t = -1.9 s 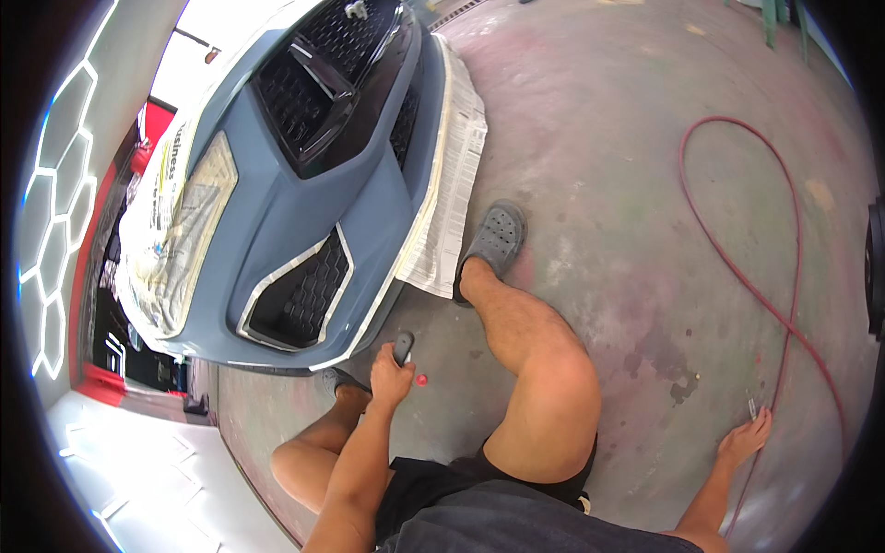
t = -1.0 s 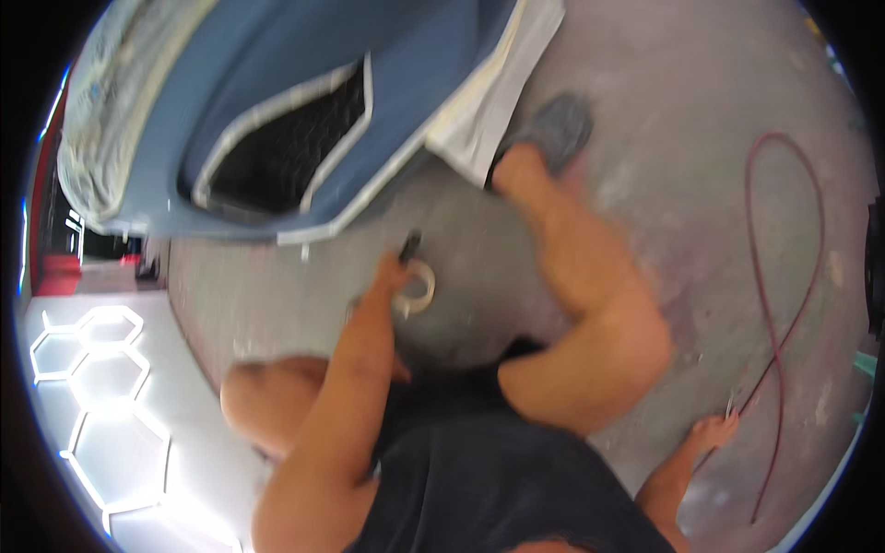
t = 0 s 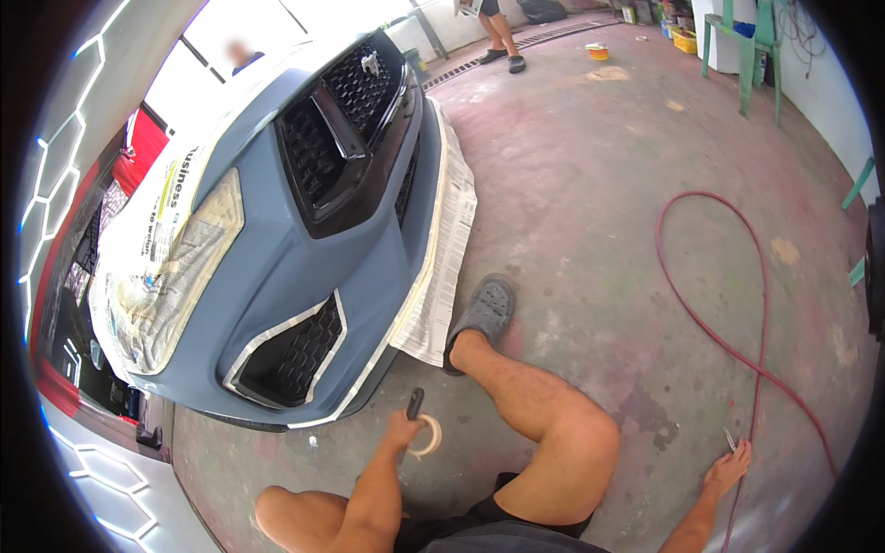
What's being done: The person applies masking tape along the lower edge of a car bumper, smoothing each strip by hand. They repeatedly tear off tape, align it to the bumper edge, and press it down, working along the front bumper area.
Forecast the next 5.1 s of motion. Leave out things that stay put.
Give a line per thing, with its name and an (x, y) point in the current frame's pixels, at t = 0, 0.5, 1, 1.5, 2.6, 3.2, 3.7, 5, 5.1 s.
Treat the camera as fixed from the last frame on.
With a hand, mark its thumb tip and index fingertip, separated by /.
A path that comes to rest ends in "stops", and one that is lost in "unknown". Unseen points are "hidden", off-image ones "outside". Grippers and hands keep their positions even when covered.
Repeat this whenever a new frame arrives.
roll of masking tape: (423, 435) (441, 423) (531, 307) (528, 208) (444, 541) (423, 514) (389, 143) (502, 195) (498, 187)
black-handled knife tool: (413, 406) (463, 378) (515, 249) (517, 159) (408, 544) (438, 522) (474, 354) (515, 259) (511, 254)
thin silver cutter blade: (730, 441) (730, 437) (724, 440) (718, 453) (735, 441) hidden hidden (559, 196) (563, 200)
pair of dark flip-flops: hidden hidden hidden hidden (477, 546) (479, 520) (560, 352) (534, 196) (534, 196)
left hand: (423, 424)/(420, 422) (452, 404)/(455, 399) (517, 287)/(538, 253) (514, 198)/(512, 191) (432, 547)/(432, 549) (457, 521)/(447, 520) (516, 351)/(514, 361) (525, 252)/(525, 257) (523, 246)/(522, 249)
right hand: (731, 456)/(744, 440) (730, 453)/(744, 437) (727, 457)/(739, 441) (721, 461)/(734, 443) (734, 447)/(742, 433) (714, 535)/(715, 522) unknown

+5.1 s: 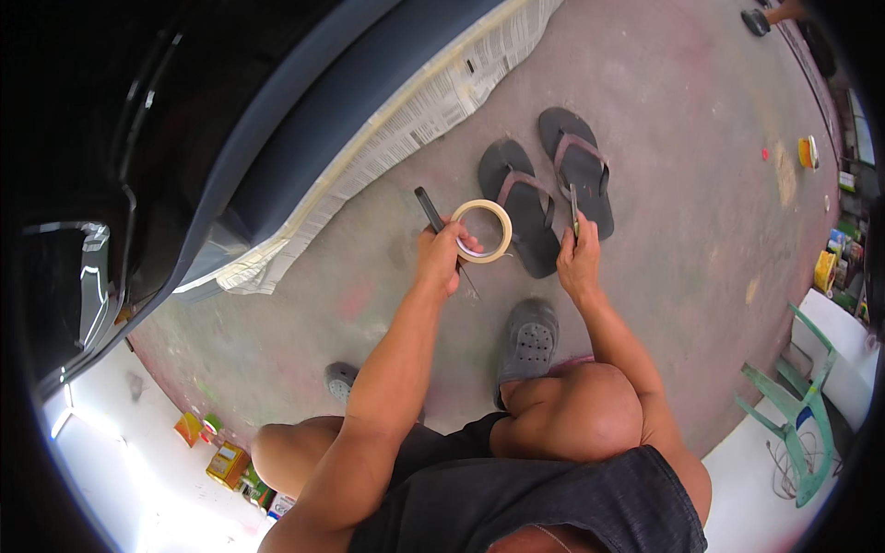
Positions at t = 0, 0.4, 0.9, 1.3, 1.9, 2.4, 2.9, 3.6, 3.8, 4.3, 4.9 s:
roll of masking tape: (480, 231) (476, 205) (567, 196) (603, 165) (356, 263) (381, 268) (414, 257) (417, 256) (435, 242) (363, 273) (341, 291)
black-handled knife tool: (436, 223) (427, 210) (467, 218) (514, 267) stops
thin silver cutter blade: (574, 209) (530, 232) (530, 252) stops
left hand: (461, 223)/(460, 218) (456, 209)/(455, 205) (495, 204)/(496, 215) (499, 212)/(494, 206) (299, 299)/(303, 280) (202, 301)/(186, 310) (285, 328)/(270, 332) (354, 220)/(339, 213) (319, 330)/(303, 327) (313, 319)/(293, 284) (308, 322)/(306, 323)
right hand: (567, 230)/(574, 210) (536, 223)/(552, 194) (579, 210)/(578, 196) (609, 197)/(606, 160) (367, 289)/(360, 273) (380, 296)/(378, 291) (410, 287)/(407, 278) (418, 283)/(416, 275) (440, 268)/(434, 264) (370, 316)/(350, 281) (341, 305)/(333, 284)

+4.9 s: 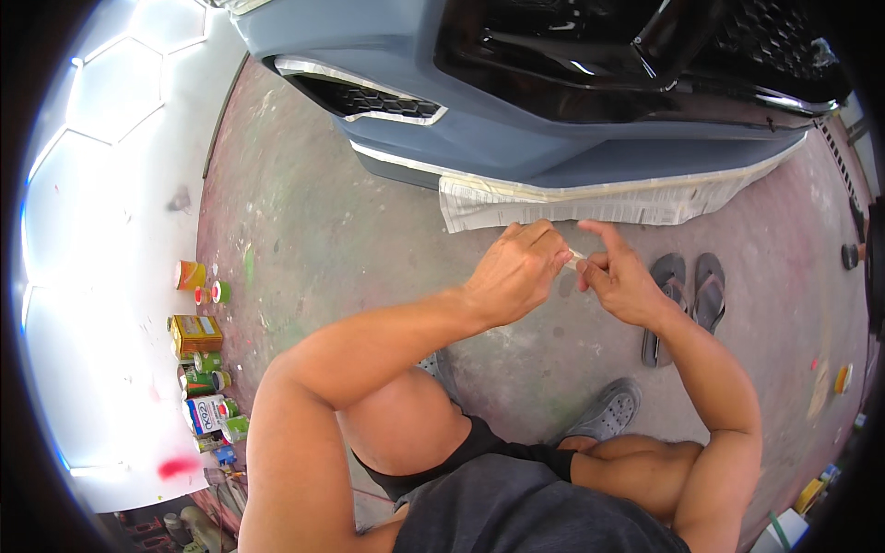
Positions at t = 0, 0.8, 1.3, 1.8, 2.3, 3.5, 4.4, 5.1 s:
roll of masking tape: (575, 260) (561, 250) (570, 270) (560, 321) (553, 350) stops
short strip of masking tape: hidden (524, 229) (519, 232) (479, 201) (466, 177) (480, 177) (488, 176) (470, 118)
left hand: (564, 253)/(558, 254) (530, 224)/(510, 218) (539, 238)/(509, 227) (497, 211)/(472, 199) (474, 176)/(458, 159) (432, 164)/(439, 200) (475, 166)/(483, 177) (446, 111)/(451, 116)
right hand: (583, 264)/(575, 250) (560, 252)/(543, 245) (548, 250)/(538, 253) (537, 298)/(534, 297) (537, 307)/(536, 299) (523, 191)/(530, 189) (520, 182)/(526, 179) (508, 154)/(507, 143)

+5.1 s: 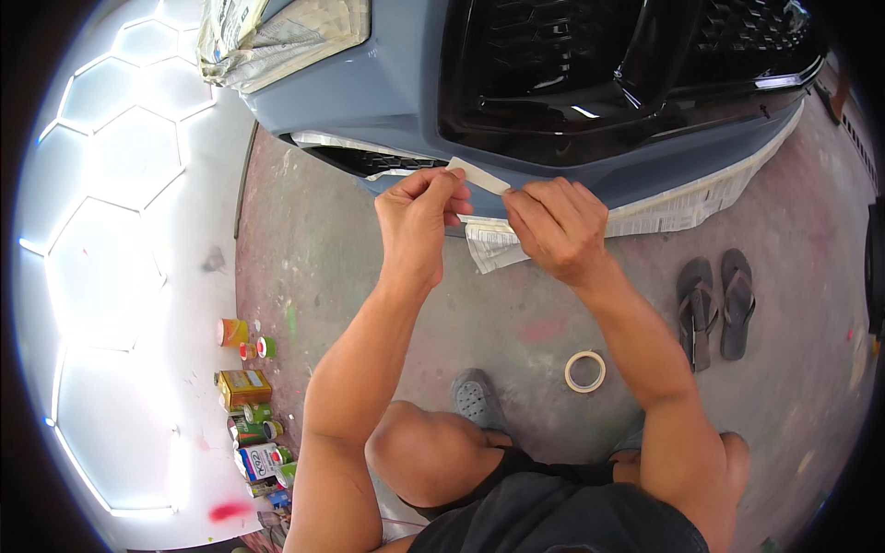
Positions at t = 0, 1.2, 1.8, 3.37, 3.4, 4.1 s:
short strip of masking tape: (478, 177) (474, 164) (474, 164) (470, 165) (470, 165) (466, 158)
left hand: (456, 174)/(461, 177) (443, 158)/(446, 162) (445, 159)/(447, 165) (439, 161)/(444, 172) (439, 162)/(444, 173) (439, 154)/(442, 167)
right hand: (519, 204)/(515, 196) (510, 182)/(510, 175) (511, 176)/(514, 172) (508, 179)/(510, 174) (508, 180)/(510, 174) (505, 173)/(501, 163)

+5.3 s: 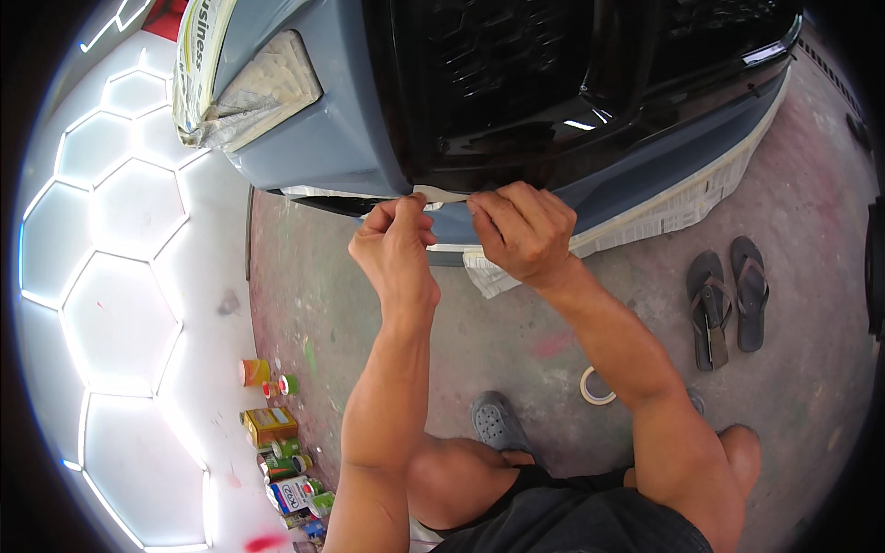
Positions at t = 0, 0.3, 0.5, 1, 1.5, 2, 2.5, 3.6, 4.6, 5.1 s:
short strip of masking tape: (442, 195) (444, 198) (450, 198) (460, 201) (463, 199) (464, 200) (467, 199) (461, 196) stops
left hand: (416, 195)/(423, 207) (416, 197)/(422, 209) (416, 197)/(427, 203) (426, 197)/(439, 205) (430, 198)/(440, 205) (431, 200)/(439, 203) (432, 202)/(444, 203) (427, 196)/(438, 200) stops
right hand: (480, 204)/(481, 199) (481, 204)/(483, 200) (491, 209)/(489, 203) (502, 205)/(497, 203) (504, 202)/(499, 202) (504, 202)/(502, 204) (507, 205)/(502, 199) (498, 201)/(498, 199) stops

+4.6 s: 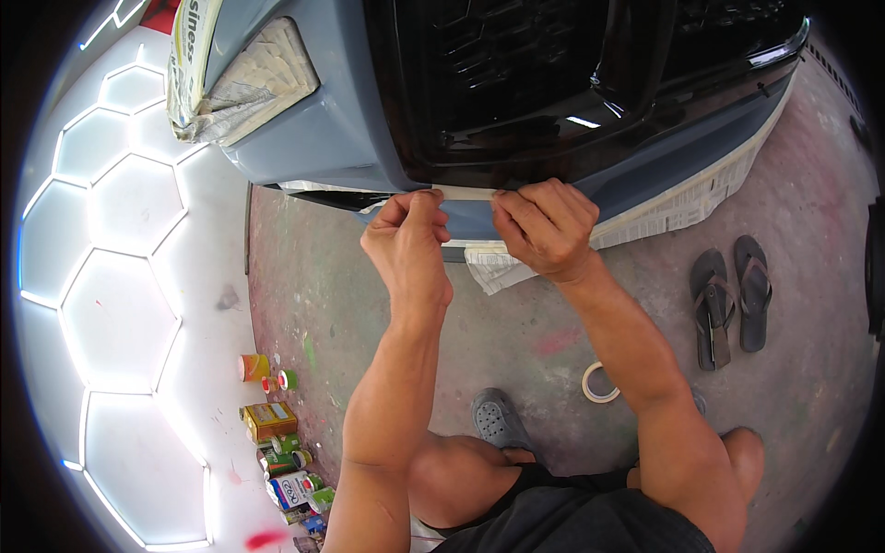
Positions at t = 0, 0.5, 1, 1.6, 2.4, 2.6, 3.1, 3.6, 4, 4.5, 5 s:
left hand: (432, 192)/(441, 200) (427, 194)/(438, 199) (424, 192)/(434, 197) (422, 193)/(433, 195) (419, 191)/(433, 195) (418, 191)/(431, 194) (423, 186)/(433, 193) (393, 195)/(392, 187) (426, 180)/(430, 194) (428, 183)/(441, 194) (423, 199)/(433, 202)

